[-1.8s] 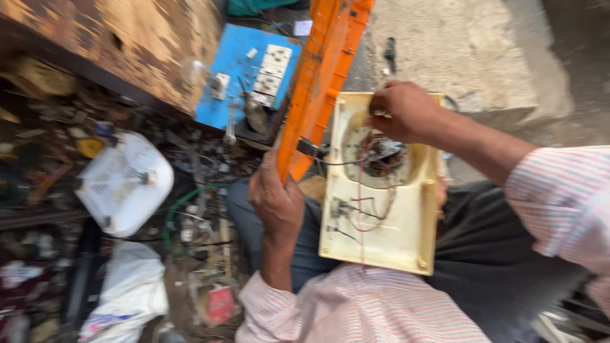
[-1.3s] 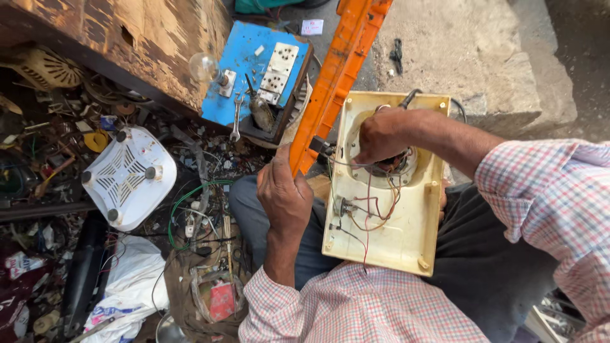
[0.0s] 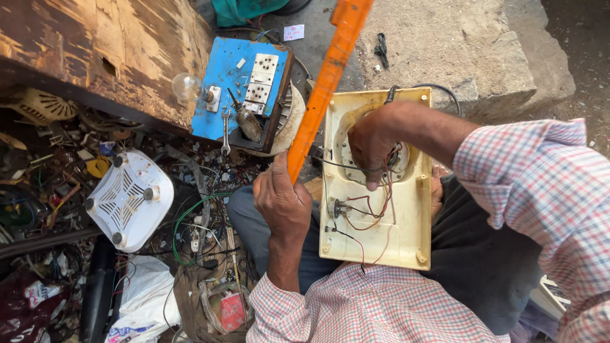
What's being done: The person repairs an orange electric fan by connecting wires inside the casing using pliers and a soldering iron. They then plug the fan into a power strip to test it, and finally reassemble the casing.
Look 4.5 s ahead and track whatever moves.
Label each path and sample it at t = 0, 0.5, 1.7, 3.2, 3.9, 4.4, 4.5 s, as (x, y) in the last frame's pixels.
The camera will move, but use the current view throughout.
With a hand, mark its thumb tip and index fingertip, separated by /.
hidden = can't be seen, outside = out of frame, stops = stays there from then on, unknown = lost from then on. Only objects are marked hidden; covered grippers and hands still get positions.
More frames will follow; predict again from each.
orange plastic base cover: (327, 81) (381, 131) (480, 189) (557, 220) (598, 233) (600, 224) (596, 219)
left hand: (290, 177)/(281, 151) (341, 213)/(338, 193) (442, 267)/(441, 251) (523, 285)/(525, 269) (555, 295)/(561, 281) (550, 295)/(556, 278) (546, 294)/(549, 276)
right hand: (374, 190)/(371, 173) (418, 203)/(421, 191) (510, 222)/(484, 199) (559, 265)/(571, 260) (603, 275)/outside (597, 269)/outside (594, 263)/outside

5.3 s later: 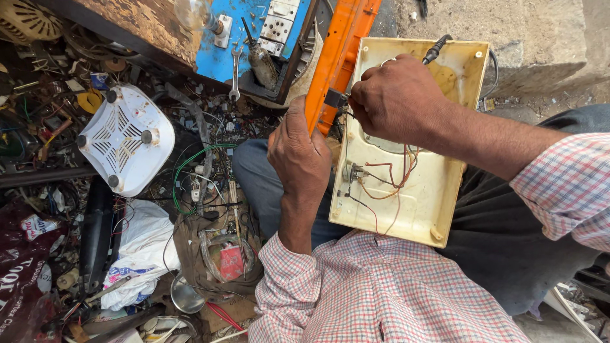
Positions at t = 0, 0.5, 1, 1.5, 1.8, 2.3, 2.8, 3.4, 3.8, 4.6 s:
orange plastic base cover: (341, 50) (347, 50) (352, 50) (362, 49) (364, 42) (392, 51) (418, 63) (441, 43) (377, 111) (381, 94)
left hand: (314, 130)/(300, 98) (318, 128)/(306, 95) (324, 125)/(311, 91) (334, 125)/(322, 90) (336, 112)/(325, 80) (365, 123)/(353, 90) (391, 146)/(385, 105) (402, 158)/(401, 124) (363, 174)/(351, 144) (380, 139)/(363, 115)
right hand: (353, 101)/(375, 109) (361, 101)/(384, 109) (373, 100)/(394, 107) (383, 102)/(403, 106) (382, 93)/(397, 96) (423, 90)/(413, 89) (449, 118)/(447, 107) (473, 144)/(487, 140) (493, 111)/(481, 100) (529, 70)/(513, 64)

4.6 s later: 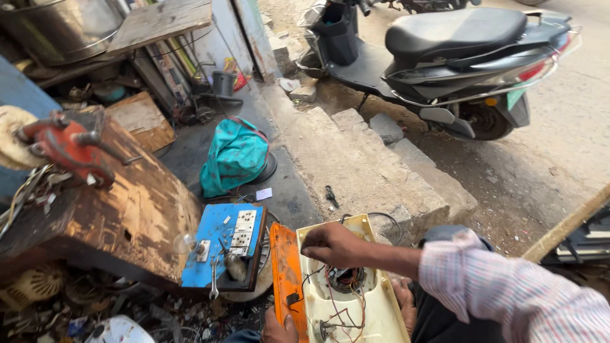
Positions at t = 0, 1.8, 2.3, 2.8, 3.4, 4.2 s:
orange plastic base cover: (288, 281) (302, 226) stops
blue-handled pliers: hidden hidden outside outside outside (298, 209)
left hand: (289, 313)/(274, 299) outside outside outside outside (310, 235)/(285, 201)

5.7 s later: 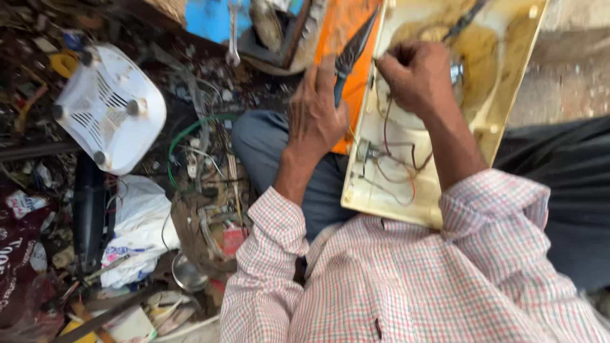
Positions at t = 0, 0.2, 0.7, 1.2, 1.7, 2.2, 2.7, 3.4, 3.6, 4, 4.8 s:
orange plastic base cover: (348, 52) (348, 52) (348, 52) (348, 52) (355, 60) (352, 40) (355, 51) (347, 48) (346, 46) (346, 45) (317, 44)
blue-handled pliers: (349, 57) (354, 59) (306, 66) hidden hidden hidden (243, 217) stops
left hand: (338, 100)/(334, 55) (338, 102)/(337, 57) (304, 104)/(292, 72) (254, 192)/(238, 177) (323, 106)/(314, 93) (327, 109)/(311, 80) (334, 107)/(314, 81) (327, 102)/(305, 73) (326, 102)/(304, 71) (324, 102)/(302, 74) (299, 114)/(275, 75)
right hand: (382, 59)/(387, 65) (381, 57)/(387, 59) (378, 51)/(382, 55) (414, 41)/(409, 48) (396, 84)/(398, 75) (373, 91)/(380, 83) (371, 95)/(373, 89) (366, 86)/(368, 81) (362, 84)/(366, 80) (354, 83)/(360, 79) (451, 69)/(459, 46)

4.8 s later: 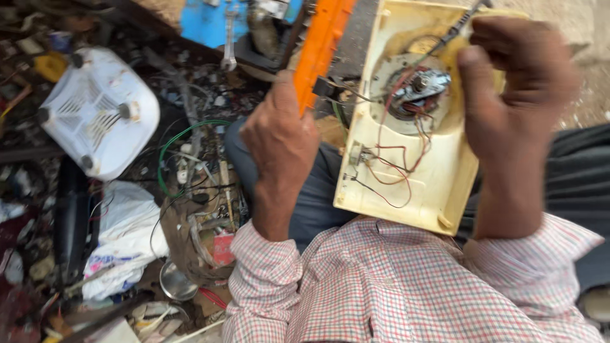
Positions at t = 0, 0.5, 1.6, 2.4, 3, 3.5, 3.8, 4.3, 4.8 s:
orange plastic base cover: (322, 46) (345, 78) (346, 89) (324, 86) (331, 90) (336, 94) (347, 97) (342, 100) (392, 72)
left hand: (307, 111)/(287, 72) (310, 113)/(298, 78) (298, 114)/(293, 91) (284, 120)/(278, 95) (299, 128)/(295, 103) (314, 136)/(305, 111) (327, 143)/(315, 117) (332, 141)/(321, 128) (329, 143)/(326, 111)
right hand: (455, 66)/(464, 45) (423, 186)/(427, 158) (409, 191)/(400, 163) (392, 168)/(386, 163) (368, 164)/(369, 159) (369, 163)/(372, 160) (368, 163)/(374, 157) (367, 161)/(373, 154) (439, 151)/(455, 114)

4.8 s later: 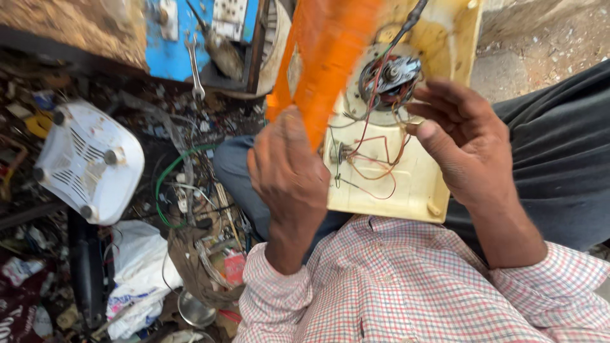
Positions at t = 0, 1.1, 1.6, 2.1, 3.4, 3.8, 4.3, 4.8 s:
orange plastic base cover: (324, 62) (398, 108) (396, 106) (399, 113) (410, 107) (428, 96) (438, 92) (431, 102)
cream plastic motor casing: (396, 110) (400, 115) (401, 116) (406, 122) (407, 115) (414, 102) (428, 100) (428, 107)
black power cord with plug: (416, 13) (416, 13) (416, 13) (416, 13) (416, 13) (416, 13) (317, 112) (350, 146)
left hand: (304, 142)/(291, 111) (324, 169)/(314, 148) (330, 166)/(319, 146) (328, 168)/(318, 150) (377, 170)/(359, 142) (380, 154)/(369, 132) (341, 115)/(334, 115) (373, 156)/(366, 142)
right hand: (414, 130)/(424, 89) (447, 102)/(457, 90) (446, 103)/(470, 81) (446, 110)/(474, 92) (454, 72)/(448, 75) (477, 54)/(467, 65) (483, 57)/(471, 64) (517, 58)/(489, 78)

